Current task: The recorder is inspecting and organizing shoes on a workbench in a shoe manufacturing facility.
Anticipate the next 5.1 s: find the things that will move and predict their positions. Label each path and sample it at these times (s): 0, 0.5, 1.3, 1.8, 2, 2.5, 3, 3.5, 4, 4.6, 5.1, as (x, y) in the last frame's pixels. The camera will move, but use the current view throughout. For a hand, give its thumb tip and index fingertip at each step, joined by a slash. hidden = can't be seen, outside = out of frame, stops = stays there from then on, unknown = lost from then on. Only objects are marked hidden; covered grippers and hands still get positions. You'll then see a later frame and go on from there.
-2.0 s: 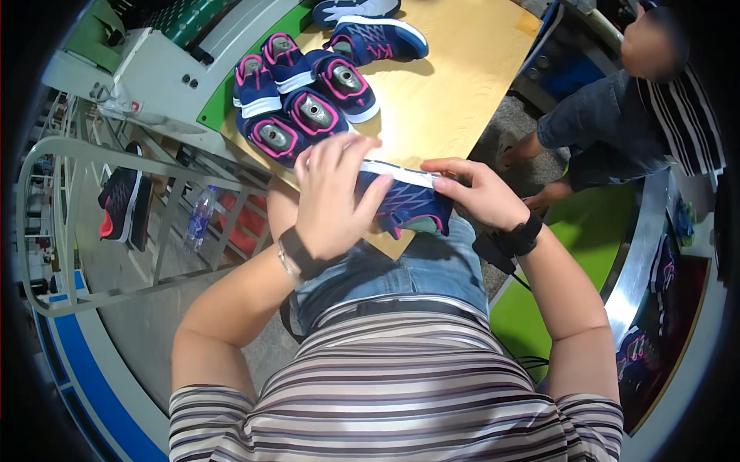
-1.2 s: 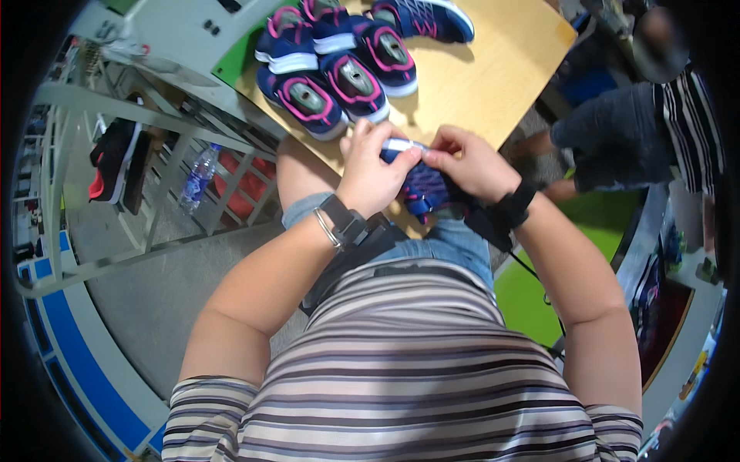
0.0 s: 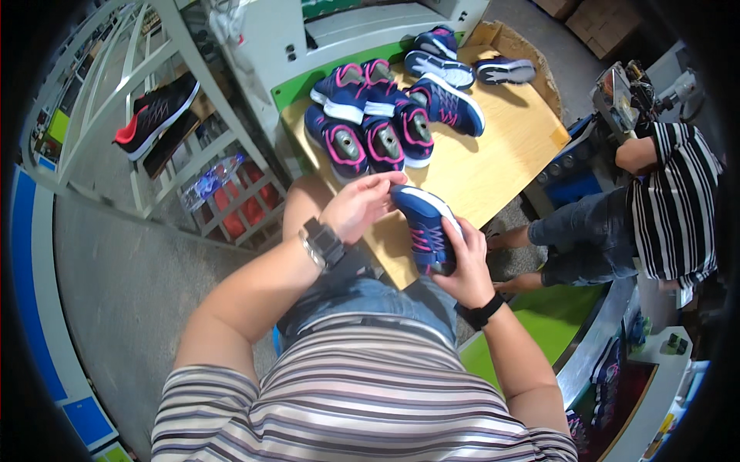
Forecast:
navy sneaker with pink trim: (428, 226) (424, 230) (426, 266) (431, 264) (430, 266) (417, 209) (364, 7) outside outside stops
navy sneaker with pink trim: (414, 131) (414, 131) (414, 131) (414, 131) (414, 131) (414, 131) (423, 130) outside outside outside outside
navy sneaker with pink trim: (446, 104) (446, 104) (446, 104) (446, 104) (446, 104) (446, 104) (446, 104) (446, 104) (446, 104) (418, 167) (335, 140)
black sneaker with red laces: hidden hidden hidden hidden hidden hidden hidden hidden (536, 71) (536, 71) (506, 129)
left hand: (388, 184)/(403, 175) (433, 194)/(438, 173) (449, 242)/(449, 218) (446, 238)/(449, 212) (449, 244)/(453, 217) (426, 267)/(393, 179) (384, 24)/outside outside (336, 119)/(338, 84) (424, 165)/(413, 121) (322, 134)/(327, 108)
right hand: (432, 273)/(444, 219) (442, 290)/(448, 235) (469, 238)/(469, 229) (470, 225)/(475, 227) (466, 228)/(472, 229) (432, 183)/(455, 151) (428, 136)/(444, 109) outside (464, 133)/(485, 115) (502, 93)/(493, 103) (524, 157)/(529, 137)

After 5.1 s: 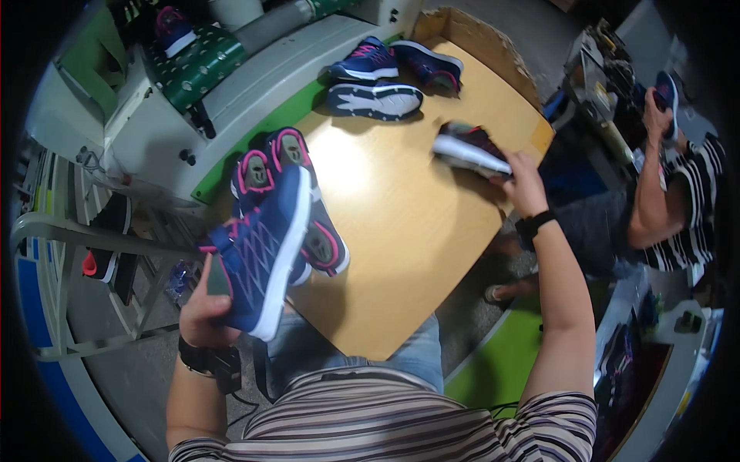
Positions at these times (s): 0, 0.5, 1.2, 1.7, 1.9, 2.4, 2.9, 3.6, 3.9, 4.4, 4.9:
navy sneaker with pink trim: (261, 252) (199, 242) (199, 53) (184, 30) (184, 30) (184, 30) (184, 30) (184, 30) (184, 30) hidden hidden
navy sneaker with pink trim: (291, 156) (291, 156) (330, 8) outside outside outside outside hidden hidden hidden hidden
black sneaker with red laces: (472, 151) (440, 222) (383, 310) stops
navy sneaker with pink trim: hidden hidden hidden (487, 78) (487, 78) (487, 78) (519, 99) (399, 229) stops
navy sneaker with pink trim: (363, 61) (363, 61) (363, 61) (363, 61) (363, 61) (363, 61) (363, 61) (441, 153) (489, 194) (459, 225) (446, 206)
left hand: (226, 300)/(239, 226) (186, 303)/(169, 233) (203, 55)/(171, 42) (253, 172)/(222, 122) (232, 255)/(210, 220) (268, 266)/(252, 227) (360, 108)/(375, 62) (354, 127)/(411, 119) (340, 167)/(351, 112) (243, 216)/(218, 176) (285, 181)/(238, 147)
right hand: (498, 178)/(502, 152) (460, 189)/(448, 160) (372, 7)/outside (351, 120)/(334, 71) (452, 204)/(485, 158) (427, 244)/(426, 232) (515, 117)/(529, 107) (486, 212)/(497, 121) (489, 217)/(510, 183) (449, 256)/(482, 226) (442, 235)/(470, 206)

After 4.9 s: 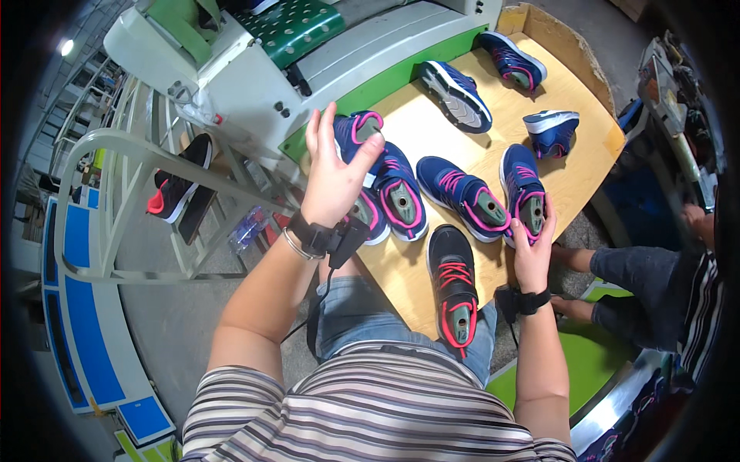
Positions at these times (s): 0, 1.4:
navy sneaker with pink trim: (552, 132) (558, 194)
left hand: (376, 139)/(331, 105) (453, 62)/(432, 34)
right hand: (517, 220)/(545, 195) (553, 218)/(580, 186)

